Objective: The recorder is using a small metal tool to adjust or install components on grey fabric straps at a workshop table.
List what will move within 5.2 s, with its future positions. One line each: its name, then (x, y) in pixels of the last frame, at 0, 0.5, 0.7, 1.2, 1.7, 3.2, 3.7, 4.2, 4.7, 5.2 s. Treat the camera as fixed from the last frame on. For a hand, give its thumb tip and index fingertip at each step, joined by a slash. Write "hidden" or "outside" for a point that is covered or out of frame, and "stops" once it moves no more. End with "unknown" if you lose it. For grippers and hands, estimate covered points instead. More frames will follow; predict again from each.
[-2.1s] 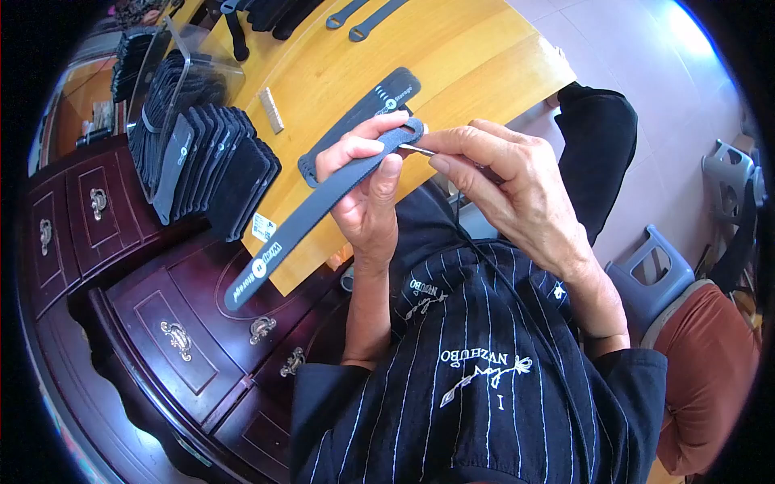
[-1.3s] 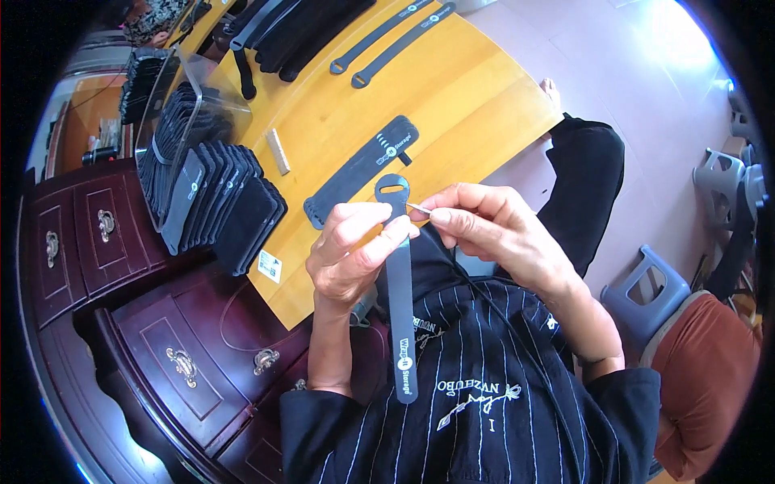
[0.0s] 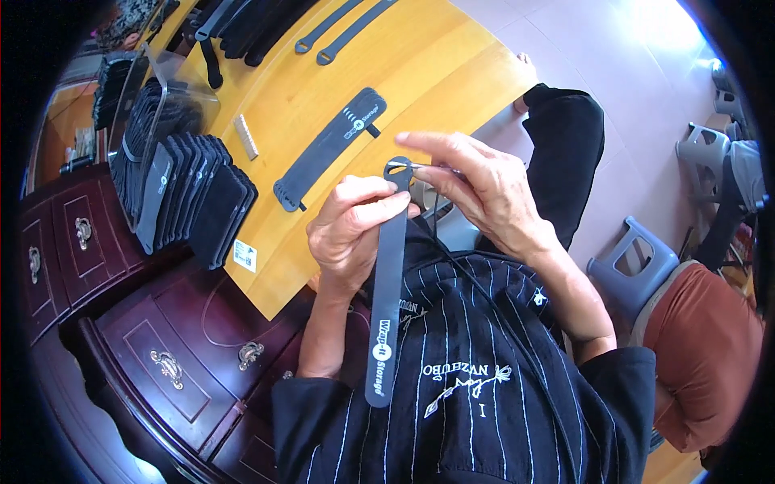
small metal tool: (421, 168) (413, 177) (416, 174) (401, 166) (446, 153) (362, 58) (374, 59) (380, 181) (382, 184) (391, 179)
grey fabric strap: (387, 284) (290, 189) (295, 184) (316, 169) (325, 162) (253, 179) (263, 214) (291, 211) (294, 226) (312, 252)
grey fabric strap: hidden hidden hidden hidden hidden (417, 24) (396, 27) (397, 36) stops
left hand: (409, 212)/(402, 199) (423, 188)/(418, 184) (420, 178)/(423, 182) (403, 200)/(412, 221) (398, 210)/(409, 239) (330, 233)/(322, 219) (290, 208)/(289, 172) (352, 183)/(342, 160) (353, 182)/(349, 167) (364, 185)/(360, 174)
right hand: (427, 175)/(418, 155) (442, 197)/(437, 174) (444, 193)/(440, 173) (430, 175)/(415, 154) (412, 191)/(402, 182) (371, 65)/(380, 51) (363, 75)/(391, 50) (394, 195)/(389, 175) (403, 196)/(393, 176) (414, 185)/(405, 173)

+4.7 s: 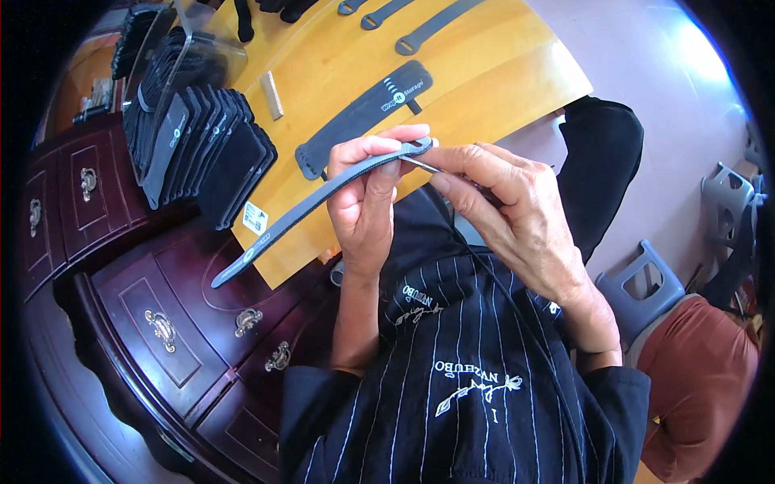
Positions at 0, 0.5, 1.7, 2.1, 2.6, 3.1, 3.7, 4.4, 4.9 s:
small metal tool: (424, 166) (432, 162) (440, 147) (444, 148) (440, 143) (456, 156) (447, 151) (623, 31) (667, 39)
grey fabric strap: (317, 197) (334, 228) (432, 243) (441, 253) (283, 160) (308, 180) (328, 166) (561, 186) (488, 218)
grey fabric strap: hidden hidden hidden hidden hidden hidden hidden (577, 97) (648, 21)
left hand: (390, 158)/(388, 142) (401, 163)/(397, 151) (406, 180)/(430, 164) (428, 199)/(446, 180) (422, 161)/(398, 147) (447, 159)/(447, 156) (432, 187)/(438, 216) (521, 303)/(499, 313) (476, 296)/(453, 294)
right hand: (446, 182)/(436, 159) (458, 173)/(448, 157) (459, 168)/(452, 148) (460, 160)/(451, 140) (465, 173)/(462, 152) (478, 178)/(478, 160) (472, 159)/(451, 136) (599, 35)/(591, 45) (651, 27)/(656, 35)

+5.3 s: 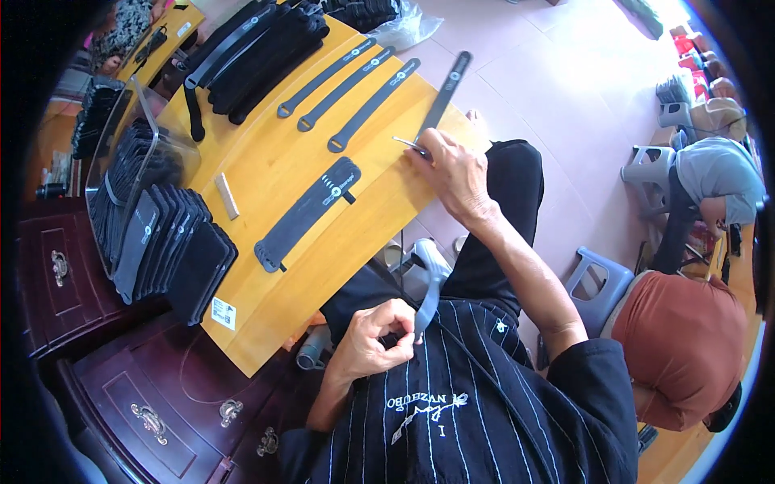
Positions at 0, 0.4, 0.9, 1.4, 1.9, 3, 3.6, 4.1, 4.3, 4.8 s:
small metal tool: (412, 145) (396, 149) (406, 254) (409, 186) (409, 163) (405, 162) (404, 161) (395, 172) (391, 172) (388, 170)
grey fabric strap: (432, 290) (405, 288) (358, 293) (344, 255) (335, 236) (333, 226) (331, 225) stops
grey fabric strap: (442, 103) (424, 121) (418, 126) stops
left hand: (414, 339)/(408, 331) (380, 325)/(385, 313) (309, 322)/(312, 307) (287, 301)/(280, 294) (276, 285)/(274, 280) (275, 271)/(270, 272) (276, 270)/(271, 272) (275, 275)/(267, 277) stops
right hand: (410, 153)/(428, 151) (383, 168)/(409, 155) (394, 278)/(396, 263) (393, 210)/(390, 204) (392, 186)/(393, 179) (387, 179)/(392, 179) (384, 175)/(388, 176) (376, 183)/(382, 184) (373, 184)/(386, 184) (369, 180)/(384, 183)

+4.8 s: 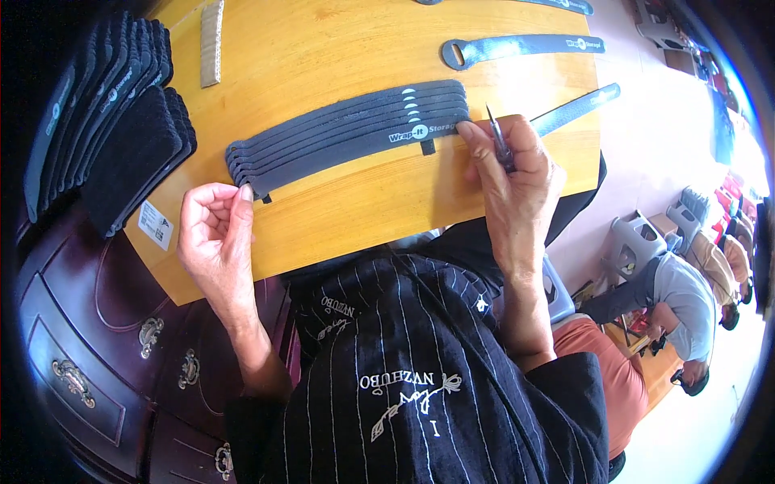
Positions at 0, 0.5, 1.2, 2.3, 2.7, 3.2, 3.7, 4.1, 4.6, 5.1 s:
small metal tool: (499, 138) (493, 136) (464, 138) (459, 192) (515, 185) (529, 146) (534, 138) (538, 136) (511, 136) (505, 132)
grey fabric strap: (566, 113) (566, 113) (566, 113) (396, 201) (365, 197) (361, 163) (364, 158) (367, 153) (355, 156) (357, 154)
left hand: (245, 187)/(234, 191) (248, 188)/(234, 191) (235, 186)/(237, 186) (356, 218)/(355, 210) (259, 225)/(265, 219) (254, 206)/(245, 197) (258, 194)/(248, 198) (262, 191)/(253, 197) (248, 192)/(242, 206) (249, 191)/(244, 206)
right hand: (466, 130)/(480, 145) (465, 129)/(486, 141) (427, 133)/(452, 136) (433, 208)/(445, 191) (480, 190)/(491, 180) (489, 151)/(491, 145) (491, 144)/(494, 142) (495, 142)/(497, 140) (464, 137)/(474, 138) (463, 133)/(476, 139)

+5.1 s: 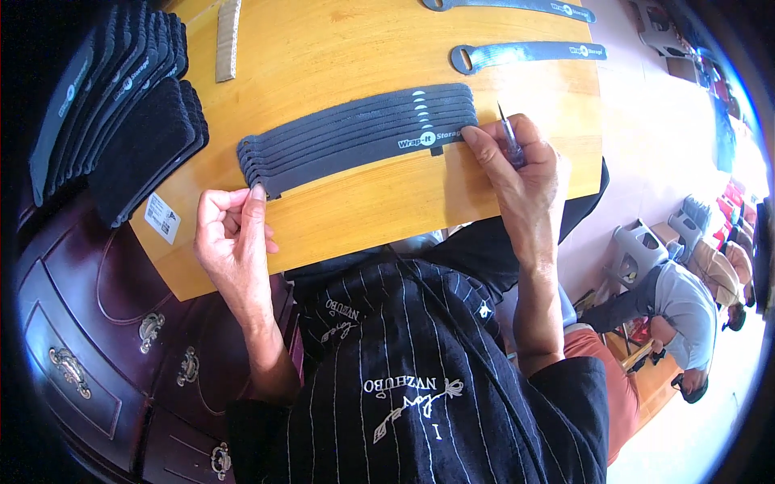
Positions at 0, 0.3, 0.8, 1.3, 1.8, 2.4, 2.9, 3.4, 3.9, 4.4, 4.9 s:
small metal tool: (510, 136) (504, 128) (523, 127) (393, 123) (556, 74) (477, 197) (522, 171) (538, 153) (535, 145) (529, 144) (518, 138)
grey fabric strap: (530, 51) (530, 51) (530, 51) (530, 51) (539, 83) (400, 211) (370, 199) (362, 175) (362, 169) (359, 169) (366, 163)
left hand: (257, 188)/(251, 203) (256, 188)/(246, 200) (252, 197)/(251, 199) (280, 166)/(297, 162) (354, 203)/(365, 196) (307, 224)/(305, 214) (277, 229)/(280, 216) (264, 202)/(255, 197) (267, 194)/(256, 198) stops
right hand: (469, 135)/(482, 143) (464, 126)/(482, 132) (473, 126)/(490, 135) (381, 146)/(413, 139) (534, 81)/(549, 75) (466, 211)/(482, 200) (488, 181)/(482, 165) (487, 170)/(503, 165) (487, 159)/(500, 159) (480, 149)/(488, 152) (466, 141)/(478, 143)

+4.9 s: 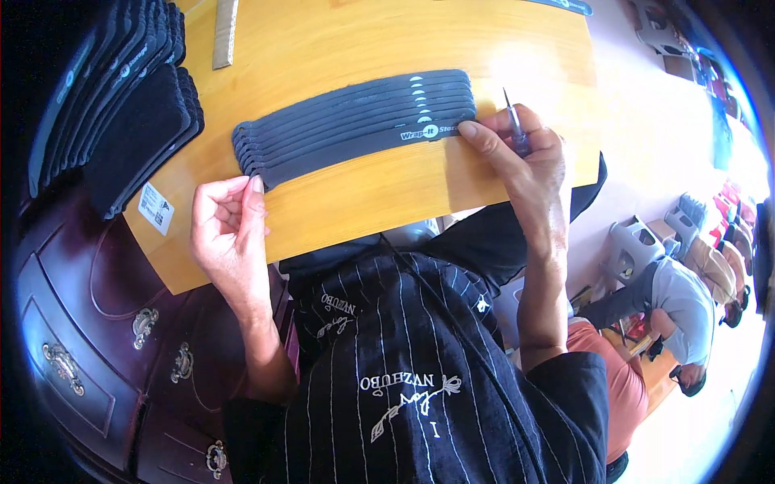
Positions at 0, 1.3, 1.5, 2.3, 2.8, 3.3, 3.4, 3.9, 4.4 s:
small metal tool: (516, 125) (516, 102) (514, 100) (416, 92) outside (588, 114) (590, 143) (448, 235) (516, 176)
grey fabric strap: (363, 148) (355, 147) (356, 145) (355, 133) (359, 141) stops
grey fabric strap: (559, 2) (559, 2) (559, 2) (559, 2) outside (564, 111) (563, 139) (407, 276) (379, 216)
left hand: (258, 182)/(248, 184) (262, 175)/(250, 180) (263, 171)/(252, 179) (286, 143)/(291, 147) (291, 177)/(297, 176) (493, 482)/(494, 471) (503, 469)/(503, 456) (380, 251)/(374, 227) (281, 222)/(287, 206)
right hand: (464, 127)/(475, 130) (463, 115)/(482, 120) (463, 111)/(482, 116) (385, 103)/(405, 125) (469, 3)/outside (558, 108)/(564, 108) (559, 137)/(562, 136) (434, 257)/(441, 234) (480, 189)/(484, 181)

